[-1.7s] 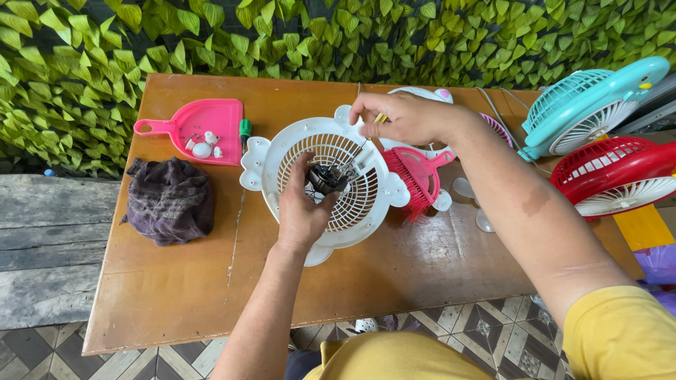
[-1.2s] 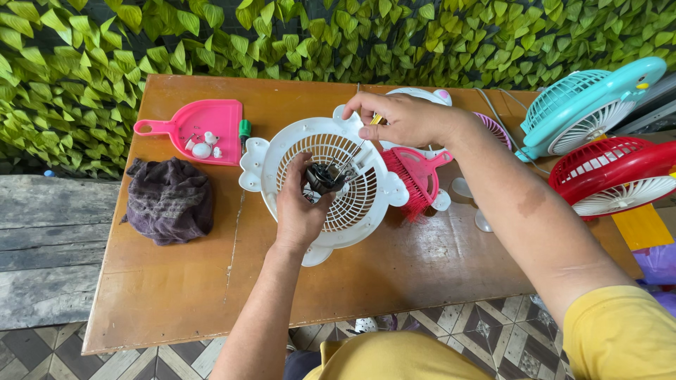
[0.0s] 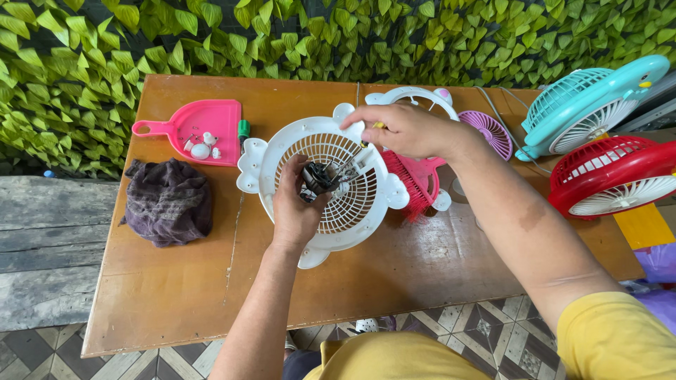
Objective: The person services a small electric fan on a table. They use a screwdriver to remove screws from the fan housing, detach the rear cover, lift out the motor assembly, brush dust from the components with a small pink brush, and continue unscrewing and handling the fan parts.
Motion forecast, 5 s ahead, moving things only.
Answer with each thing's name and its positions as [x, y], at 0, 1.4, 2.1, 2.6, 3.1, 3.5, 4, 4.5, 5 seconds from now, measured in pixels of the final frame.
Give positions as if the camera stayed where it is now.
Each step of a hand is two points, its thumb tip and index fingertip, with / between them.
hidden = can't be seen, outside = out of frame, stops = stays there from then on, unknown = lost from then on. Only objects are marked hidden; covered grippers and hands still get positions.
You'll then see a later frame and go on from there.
fan motor stator with coil and wires: [325, 176] [328, 176] [331, 176] [333, 175] [334, 176] [335, 177] stops
metal motor rotor with black bracket: [314, 178] [317, 177] [321, 178] [323, 177] [324, 178] [324, 180] stops
left hand: [331, 196]/[306, 157] [332, 196]/[310, 155] [335, 198]/[316, 155] [336, 199]/[318, 155] [338, 198]/[318, 154] [336, 199]/[322, 157] [339, 200]/[326, 159] [342, 207]/[330, 165] [338, 205]/[325, 162]
right hand: [359, 137]/[347, 130] [375, 117]/[373, 125] [374, 120]/[370, 132] [375, 118]/[372, 131] [375, 118]/[373, 130] [372, 115]/[372, 129] [379, 134]/[359, 114] [371, 121]/[359, 99] [366, 116]/[358, 112]

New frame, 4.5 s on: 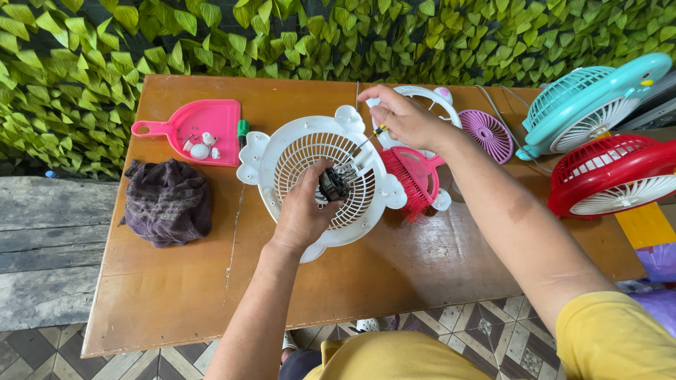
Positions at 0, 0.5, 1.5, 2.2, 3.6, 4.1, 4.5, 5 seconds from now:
yellow and black screwdriver: [378, 131] [370, 126] [355, 122] [334, 121] [340, 118] [333, 129] [336, 130] [341, 131]
fan motor stator with coil and wires: [338, 182] [335, 182] [335, 174] [331, 168] [336, 168] [338, 170] [330, 172] [334, 174]
metal motor rotor with black bracket: [327, 186] [324, 185] [326, 175] [320, 170] [326, 170] [326, 171] [318, 173] [322, 174]
left hand: [342, 207]/[329, 164] [337, 205]/[324, 162] [337, 192]/[326, 152] [331, 188]/[313, 167] [342, 185]/[318, 165] [330, 184]/[314, 152] [319, 198]/[316, 183] [325, 210]/[320, 197]
right hand: [369, 120]/[358, 98] [365, 115]/[357, 112] [343, 127]/[340, 121] [320, 127]/[325, 121] [328, 124]/[329, 121] [321, 133]/[327, 127] [327, 129]/[330, 125] [336, 138]/[329, 134]

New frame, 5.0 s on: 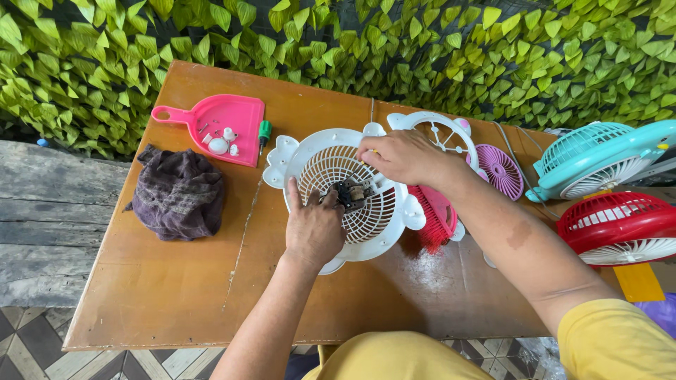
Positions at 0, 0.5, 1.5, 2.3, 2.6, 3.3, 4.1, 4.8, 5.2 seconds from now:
yellow and black screwdriver: [371, 153] [371, 157] [361, 160] [368, 154] [363, 155] [374, 154] [402, 129] [401, 216] [405, 222]
fan motor stator with coil and wires: [354, 194] [353, 195] [352, 193] [352, 195] [351, 194] [353, 192] [350, 196] [349, 210] hidden
metal motor rotor with black bracket: [341, 193] [341, 194] hidden [343, 196] [342, 196] [345, 192] [335, 177] [356, 179] [370, 183]
left hand: [340, 230]/[335, 215] [340, 233]/[335, 215] [353, 218]/[335, 179] [346, 211]/[334, 188] [344, 211]/[333, 188] [354, 207]/[339, 185] [346, 187]/[337, 161] [357, 205]/[355, 154] [368, 210]/[361, 155]
right hand: [365, 160]/[358, 155] [360, 163]/[354, 150] [359, 171]/[359, 158] [361, 161]/[356, 148] [356, 159]/[354, 149] [358, 159]/[362, 155] [412, 122]/[404, 116] [387, 179]/[379, 193] [388, 190]/[375, 186]

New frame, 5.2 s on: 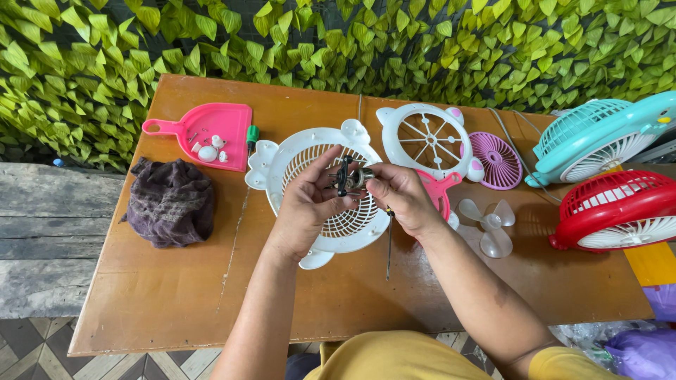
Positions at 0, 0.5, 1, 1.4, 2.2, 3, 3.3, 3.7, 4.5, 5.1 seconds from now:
yellow and black screwdriver: [390, 213] [394, 210] [397, 215] [392, 216] [389, 224] [386, 219] [385, 213] [383, 210] [373, 226] [383, 221]
left hand: [349, 204]/[340, 150] [339, 190]/[342, 171] [342, 194]/[345, 179] [348, 191]/[340, 174] [352, 194]/[338, 169] [345, 186]/[344, 173] [348, 187]/[348, 173] [339, 182]/[339, 171] [331, 182]/[333, 177] [341, 184]/[343, 178]
right hand: [370, 183]/[359, 179] [377, 176]/[363, 173] [382, 184]/[365, 169] [376, 186]/[369, 185] [381, 196]/[366, 188] [377, 184]/[374, 188] [377, 179]/[372, 182] [371, 180]/[366, 177] [358, 193]/[348, 194] [375, 177]/[356, 205]

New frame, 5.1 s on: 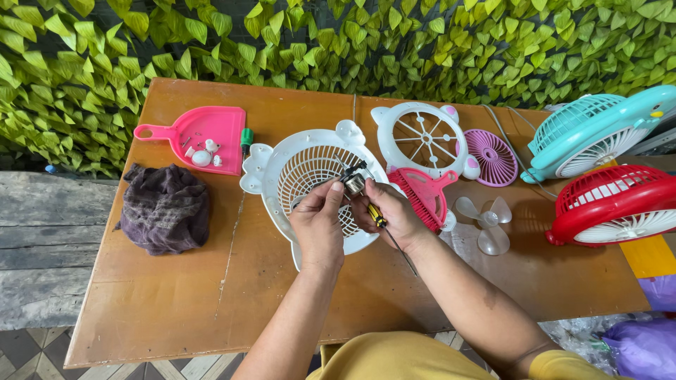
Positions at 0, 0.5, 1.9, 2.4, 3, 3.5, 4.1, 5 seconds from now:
yellow and black screwdriver: [380, 223] [379, 225] [387, 201] [393, 202] [418, 210] [430, 266] [405, 283] [337, 228]
fan motor stator with coil and wires: hidden hidden [338, 195] [341, 186] [331, 175] [330, 174] [326, 185] [322, 168]
metal motor rotor with black bracket: [354, 180] [352, 181] [379, 157] [387, 157] [412, 167] [403, 229] [365, 239] [365, 239]
left hand: [337, 186]/[339, 181] [332, 180]/[335, 173] [332, 218]/[323, 190] [339, 206]/[329, 176] [334, 192]/[321, 167] [332, 184]/[319, 179] [327, 196]/[317, 192] [316, 176]/[311, 179]
right hand: [372, 179]/[353, 207] [372, 186]/[351, 207] [371, 176]/[367, 171] [380, 173]/[372, 167] [411, 181]/[400, 177] [415, 242]/[411, 243] [390, 256]/[396, 247] [322, 206]/[332, 208]

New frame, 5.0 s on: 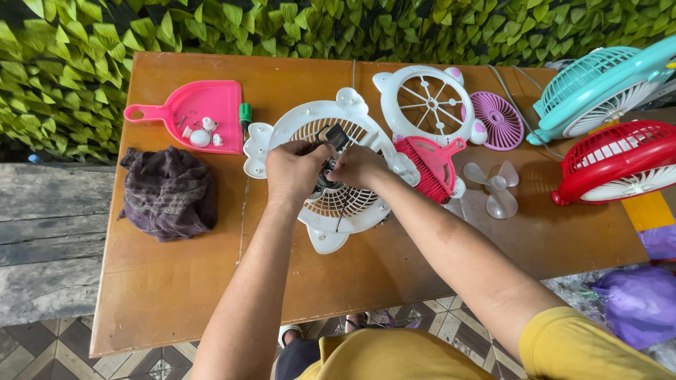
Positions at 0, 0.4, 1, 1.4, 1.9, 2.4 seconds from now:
yellow and black screwdriver: [346, 201] [395, 167] [452, 209] [428, 230] [436, 140] [355, 149]
fan motor stator with coil and wires: [331, 139] [334, 137] [330, 152] stops
small black motor bracket: [328, 175] [367, 147] [426, 186] [409, 200] hidden hidden
left hand: [326, 148]/[319, 151] [330, 145]/[326, 149] [328, 167]/[310, 152] [324, 171]/[306, 155] [325, 165]/[309, 151] [325, 164]/[307, 151]
right hand: [330, 179]/[340, 180] [374, 152]/[374, 152] [431, 192]/[432, 193] [406, 212]/[407, 210] [434, 137]/[432, 132] [355, 153]/[350, 147]

